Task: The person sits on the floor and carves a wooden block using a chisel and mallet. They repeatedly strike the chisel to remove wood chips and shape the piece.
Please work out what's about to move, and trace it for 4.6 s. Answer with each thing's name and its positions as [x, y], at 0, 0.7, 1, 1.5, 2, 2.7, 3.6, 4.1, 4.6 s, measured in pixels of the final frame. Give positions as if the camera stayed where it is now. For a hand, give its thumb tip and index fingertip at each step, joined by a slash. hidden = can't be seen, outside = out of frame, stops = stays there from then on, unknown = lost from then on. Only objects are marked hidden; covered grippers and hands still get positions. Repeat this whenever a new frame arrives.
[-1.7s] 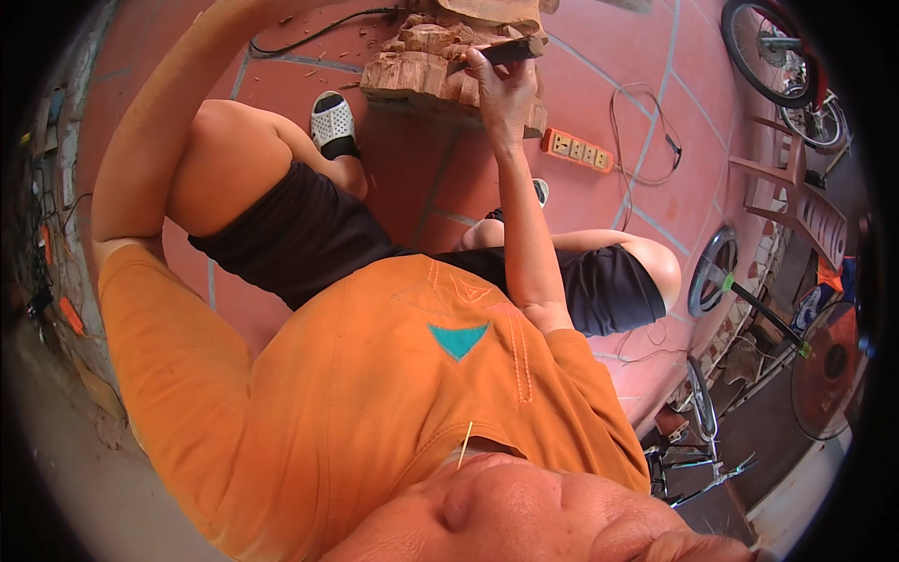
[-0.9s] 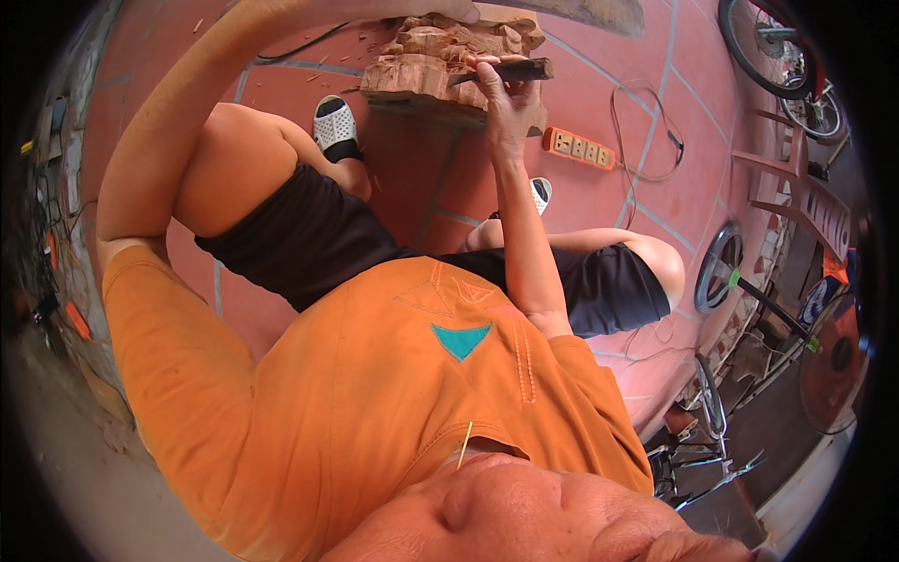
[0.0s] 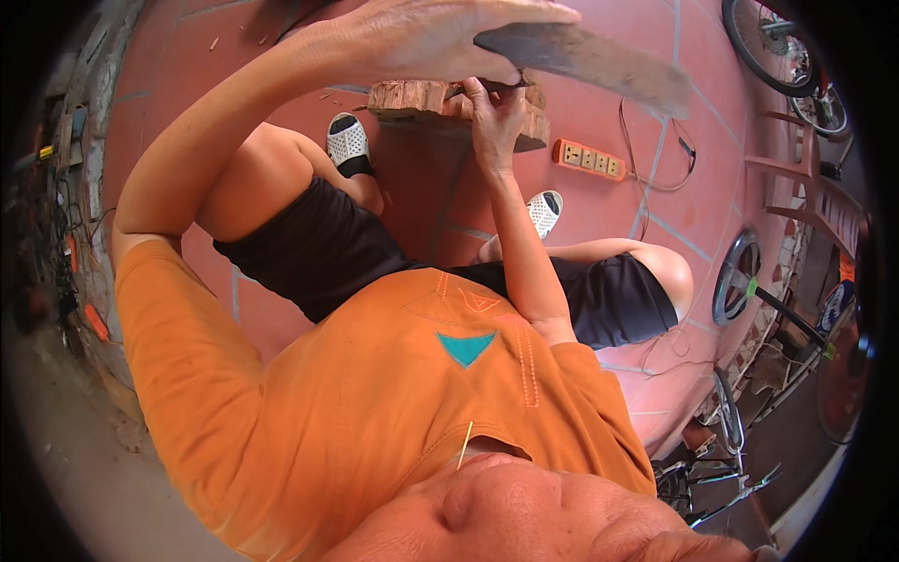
dark-handled chisel: [492, 84] [501, 91] [499, 91] [489, 90] [501, 96] [486, 99] [534, 16] [486, 4] [515, 112]
long wooden mallet: [527, 46] [495, 30] [500, 58] [476, 61] [477, 45] [454, 66] [503, 22] outside [487, 100]
left hand: [497, 61]/[563, 15] [477, 63]/outside [485, 92]/[529, 30] [466, 78]/[524, 26] [461, 72]/[509, 14] [451, 87]/[502, 44] [420, 8]/outside [414, 4]/outside [486, 97]/[510, 61]
right hand: [469, 78]/[484, 69] [478, 84]/[493, 77] [477, 84]/[492, 75] [468, 83]/[482, 74] [478, 89]/[490, 82] [473, 88]/[484, 80] [500, 24]/[510, 9] outside [572, 79]/[545, 70]

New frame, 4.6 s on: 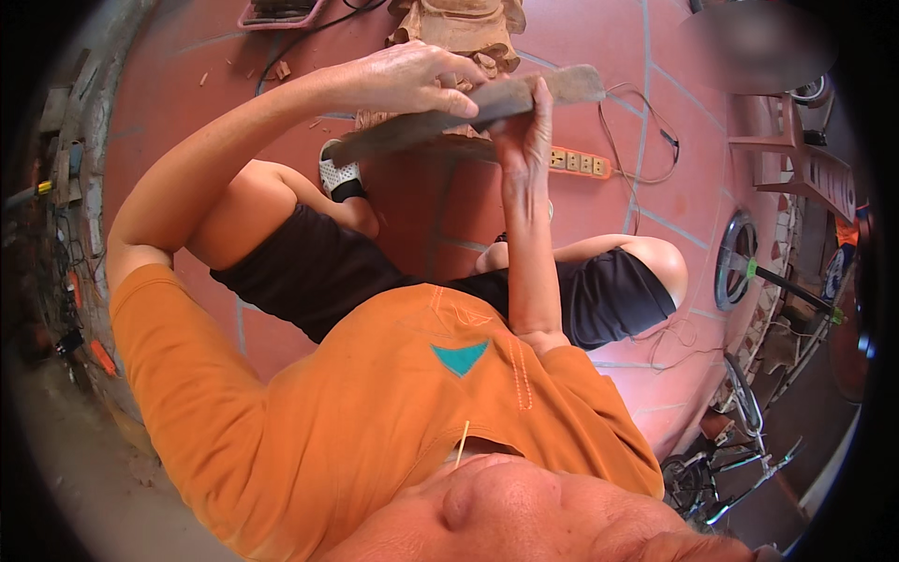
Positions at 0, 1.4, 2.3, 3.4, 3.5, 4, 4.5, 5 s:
dark-handled chisel: [492, 121] [555, 106] [553, 104] [553, 106] [552, 105] [553, 101] [555, 106] [536, 87]
long wooden mallet: [464, 112] [503, 133] [500, 131] [501, 133] [500, 133] [502, 127] [498, 128] [481, 50]
left hand: [461, 109]/[480, 73] [420, 96]/[406, 81] [418, 93]/[405, 79] [438, 82]/[426, 77] [427, 77]/[416, 74] [449, 84]/[448, 75] [417, 90]/[423, 61] [466, 83]/[496, 33]
right hand: [541, 83]/[516, 77] [530, 87]/[528, 90] [524, 86]/[525, 86] [521, 89]/[524, 87] [521, 89]/[524, 87] [522, 86]/[528, 82] [530, 87]/[532, 87] [546, 77]/[533, 67]

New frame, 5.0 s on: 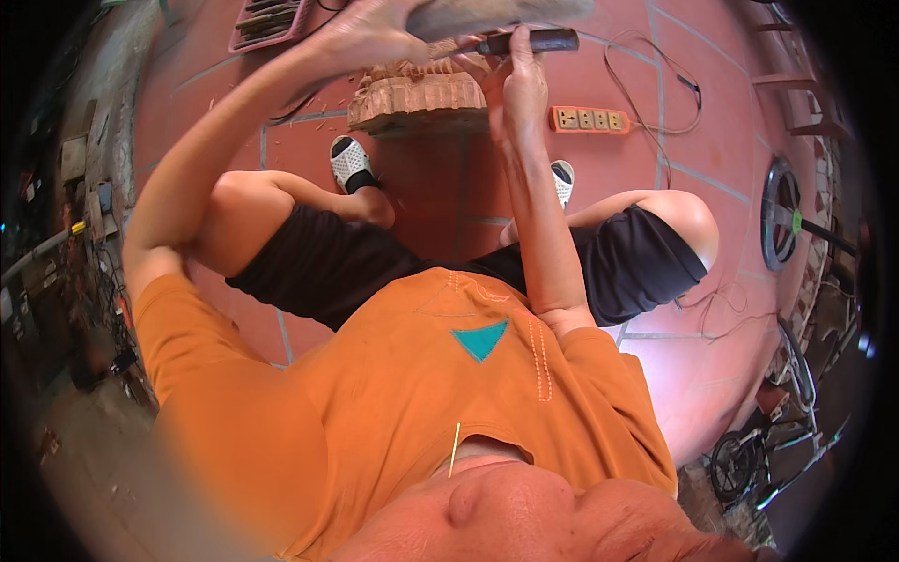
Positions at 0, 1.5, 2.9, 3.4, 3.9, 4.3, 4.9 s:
dark-handled chisel: [511, 44] [431, 46] [413, 55] [414, 59] [466, 39] [440, 50] [421, 60]
long wooden mallet: [435, 20] [339, 33] [333, 112] [318, 108] [350, 113] [353, 113] [327, 118]
left hand: [426, 55]/outside [345, 60]/[353, 5] [365, 118]/[324, 81] [359, 110]/[316, 75] [375, 119]/[351, 85] [378, 127]/[348, 86] [363, 122]/[312, 81]
right hand: [516, 30]/[505, 25] [419, 72]/[422, 45] [411, 80]/[407, 53] [411, 82]/[408, 56] [447, 59]/[446, 41] [434, 71]/[428, 47] [416, 86]/[418, 55]

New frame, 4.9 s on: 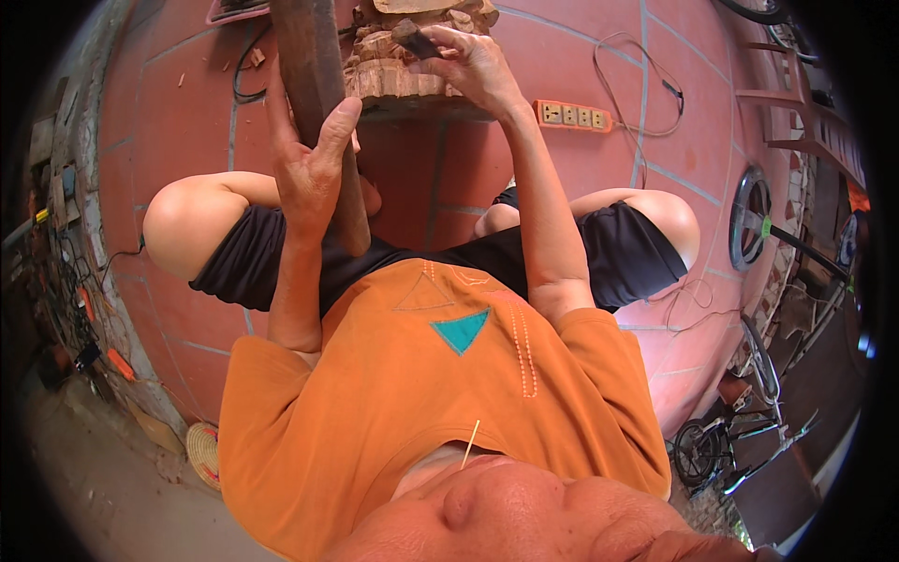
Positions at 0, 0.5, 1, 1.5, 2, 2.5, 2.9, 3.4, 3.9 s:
dark-handled chisel: [417, 42] [482, 28] [443, 35] [426, 40] [426, 50] [430, 48] [481, 31] [449, 38] [438, 47]
long wooden mallet: [319, 96] [349, 100] [342, 99] [356, 101] [377, 94] [379, 91] [347, 95] stops
left hand: [360, 102]/[305, 54] [379, 116]/[343, 71] [374, 119]/[333, 68] [389, 124]/[340, 68] [391, 119]/[339, 62] [397, 123]/[351, 69] [377, 120]/[339, 67] stops
right hand: [409, 69]/[413, 37] [462, 38]/[466, 22] [423, 58]/[430, 33] [424, 62]/[419, 35] [413, 71]/[416, 36] [415, 70]/[421, 37] [456, 48]/[469, 30] [430, 63]/[439, 32] [431, 75]/[428, 33]

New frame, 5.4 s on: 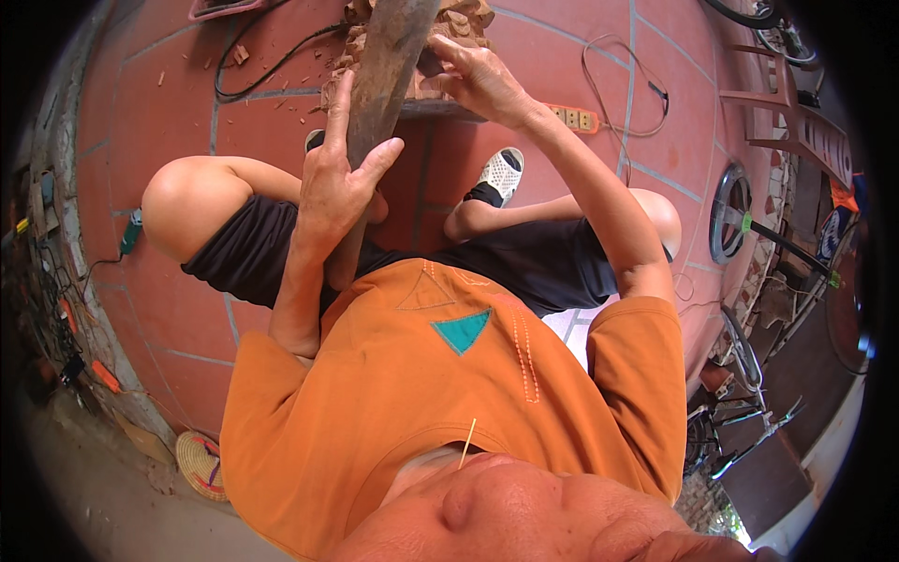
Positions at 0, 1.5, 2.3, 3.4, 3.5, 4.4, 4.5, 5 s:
dark-handled chisel: [428, 62] [442, 68] [513, 71] [502, 89] [494, 91] [498, 88] [498, 88] [508, 87]
long wooden mallet: [377, 104] [386, 102] [332, 105] [459, 51] [468, 61] [462, 44] [462, 36] [487, 40]
left hand: [383, 139]/[340, 72] [395, 145]/[354, 72] [355, 136]/[325, 59] [453, 75]/[523, 8] [457, 84]/[536, 21] [466, 72]/[514, 9] [482, 75]/outside [503, 88]/[528, 7]
right hand: [423, 86]/[422, 44] [433, 88]/[433, 50] [483, 79]/[494, 59] [469, 90]/[484, 78] [464, 91]/[481, 78] [466, 88]/[480, 77] [467, 87]/[480, 76] [484, 82]/[495, 72]

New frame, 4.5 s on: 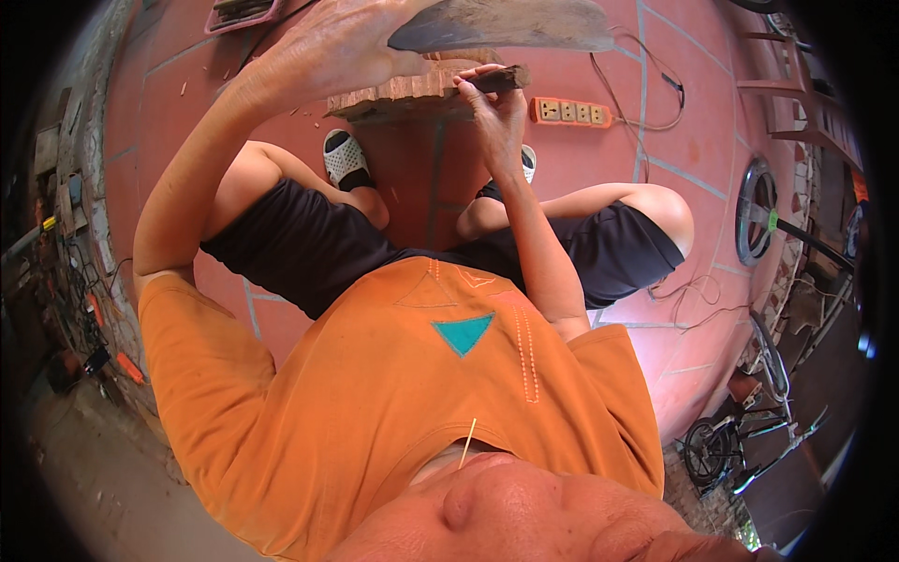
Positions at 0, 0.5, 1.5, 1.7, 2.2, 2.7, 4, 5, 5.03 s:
dark-handled chisel: [492, 81] [504, 80] [483, 73] [481, 74] [502, 75] [490, 68] [494, 74] [484, 62] [484, 61]
long wooden mallet: [428, 30] [452, 30] [454, 35] [455, 42] [474, 24] [448, 17] [421, 34] [463, 6] [464, 7]
left hand: [449, 64]/outside [470, 73]/outside [453, 67]/outside [449, 69]/outside [475, 64]/outside [458, 54]/outside [412, 52]/outside [451, 38]/outside [453, 40]/outside
right hand: [462, 83]/[473, 71] [479, 76]/[490, 67] [455, 77]/[469, 66] [452, 79]/[465, 67] [472, 73]/[485, 62] [466, 69]/[478, 57] [474, 67]/[484, 58] [458, 64]/[471, 53] [458, 64]/[471, 53]

